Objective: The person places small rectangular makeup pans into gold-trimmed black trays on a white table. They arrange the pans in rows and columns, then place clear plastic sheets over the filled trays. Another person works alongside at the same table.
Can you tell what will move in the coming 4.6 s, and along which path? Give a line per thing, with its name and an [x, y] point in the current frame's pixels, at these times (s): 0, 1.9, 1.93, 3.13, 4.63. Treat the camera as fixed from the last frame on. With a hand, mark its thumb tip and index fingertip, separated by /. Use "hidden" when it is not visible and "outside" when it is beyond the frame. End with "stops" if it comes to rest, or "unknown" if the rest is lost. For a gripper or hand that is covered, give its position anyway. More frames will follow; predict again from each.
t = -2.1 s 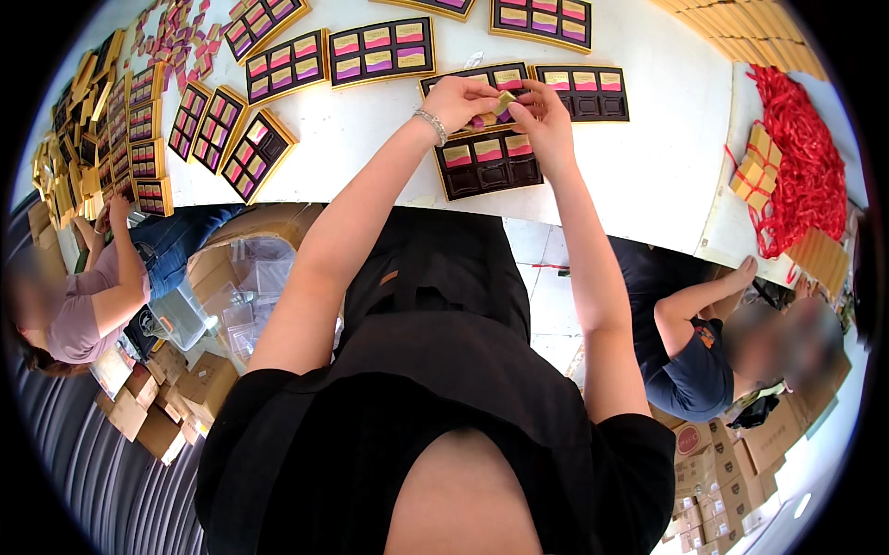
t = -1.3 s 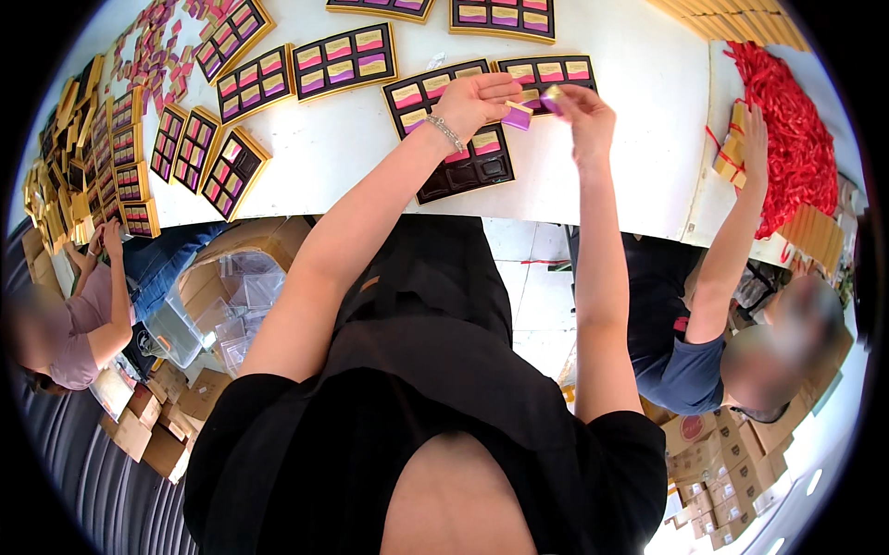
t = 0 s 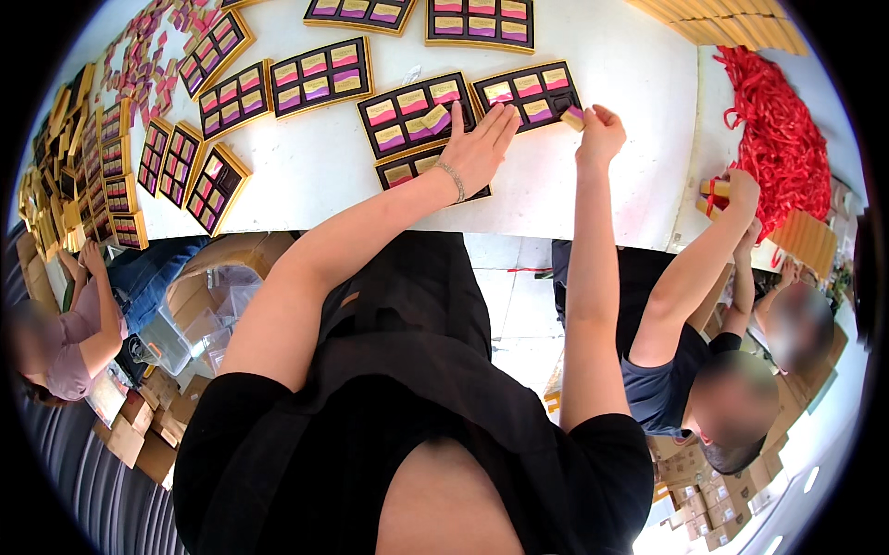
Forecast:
left hand: [499, 154]/[512, 117] [434, 155]/[440, 100] [434, 155]/[439, 100] [284, 79]/[275, 52] [202, 89]/[210, 78]
right hand: [584, 109]/[591, 105] [525, 134]/[555, 104] [523, 135]/[550, 103] [538, 138]/[566, 102] [243, 48]/[236, 41]

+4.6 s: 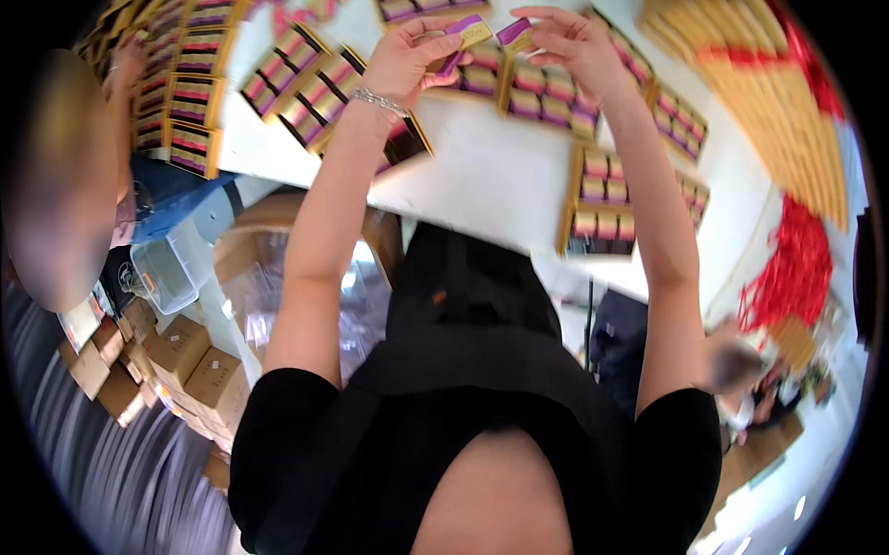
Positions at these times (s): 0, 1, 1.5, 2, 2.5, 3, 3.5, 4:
bunch of clear plastic sheets: hidden hidden hidden hidden hidden [328, 258] [338, 244] [348, 251]
purple and gold makeup pan: [515, 35] [624, 236] [617, 237] hidden hidden hidden hidden hidden
small stack of purple and gold makeup pans: [464, 36] [568, 245] [587, 235] hidden hidden hidden hidden hidden
left hand: [456, 36]/[459, 26] [566, 242]/[573, 222] [583, 237]/[601, 215] [566, 250]/[580, 239] [368, 285]/[330, 282] [308, 259]/[284, 269] [330, 272]/[326, 295] [327, 268]/[316, 288]
right hand: [534, 34]/[517, 15] [628, 234]/[621, 223] [623, 235]/[620, 223] [586, 256]/[593, 231] [470, 287]/[459, 258] [329, 228]/[336, 185] [309, 201]/[331, 204] [342, 209]/[352, 216]

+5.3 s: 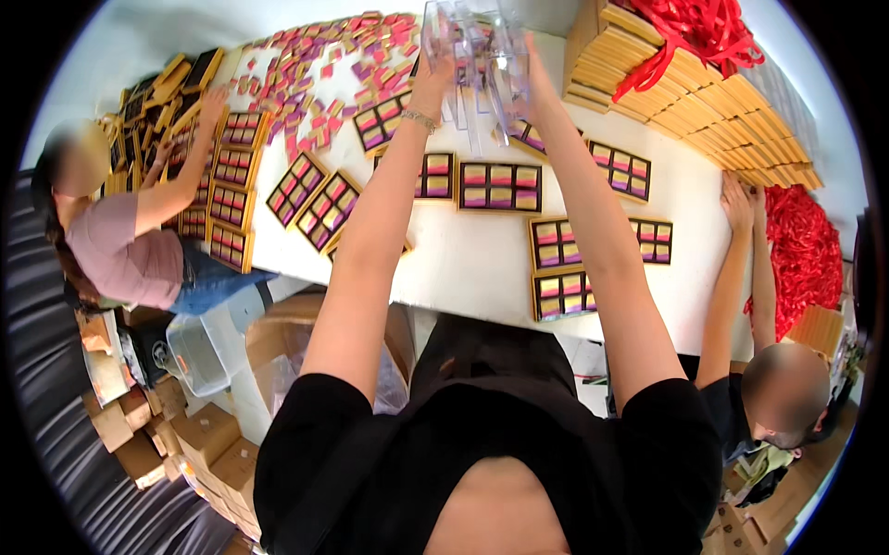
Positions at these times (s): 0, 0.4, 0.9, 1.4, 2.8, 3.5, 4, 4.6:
gold-trimmed black tray: [649, 240] [649, 240] [649, 240] [649, 240] [650, 235] [707, 189] [709, 180] [709, 180]
clear plastic sheet: hidden hidden hidden [660, 221] [653, 233] [708, 188] [711, 180] [711, 180]
clear plastic sheet: hidden hidden hidden hidden hidden [541, 58] [649, 154] [632, 158]
left hand: [462, 61]/[435, 29] [434, 29]/[451, 26] [412, 64]/[394, 74] [613, 273]/[612, 204] [629, 229]/[617, 194] [491, 65]/[503, 45] [599, 174]/[611, 127] [575, 180]/[601, 120]
right hand: [539, 34]/[507, 42] [503, 21]/[515, 19] [470, 58]/[512, 36] [666, 263]/[677, 213] [629, 264]/[633, 223] [684, 183]/[712, 165] [637, 226]/[651, 156] [618, 197]/[621, 147]

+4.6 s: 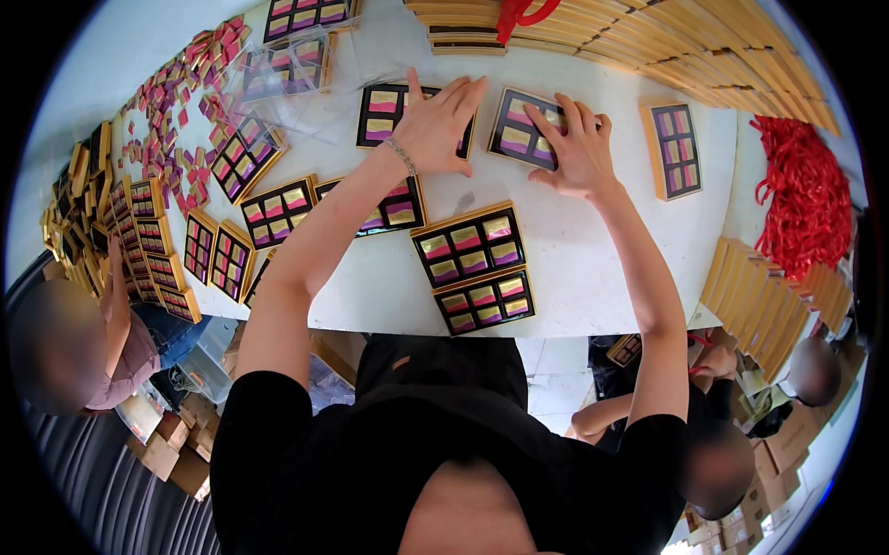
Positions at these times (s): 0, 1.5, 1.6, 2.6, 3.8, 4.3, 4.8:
gold-trimmed black tray: [539, 132] [680, 151] stops
gold-trimmed black tray: [410, 118] [410, 118] [410, 118] [490, 128] [511, 135] stops
clear plastic sheet: [539, 132] [683, 151] stops
clear plastic sheet: hidden [390, 157] [393, 151] [490, 126] [511, 135] stops
left hand: [470, 166]/[487, 77] [317, 174]/[333, 154] [337, 173]/[346, 153] [456, 109]/[450, 107] [468, 124]/[453, 104] [466, 136]/[460, 107] [413, 91]/[411, 67]
right hand: [538, 173]/[528, 108] [424, 211]/[387, 100] [429, 214]/[398, 105] [495, 175]/[480, 107] [521, 190]/[553, 110] [523, 184]/[543, 133] [541, 181]/[559, 121]

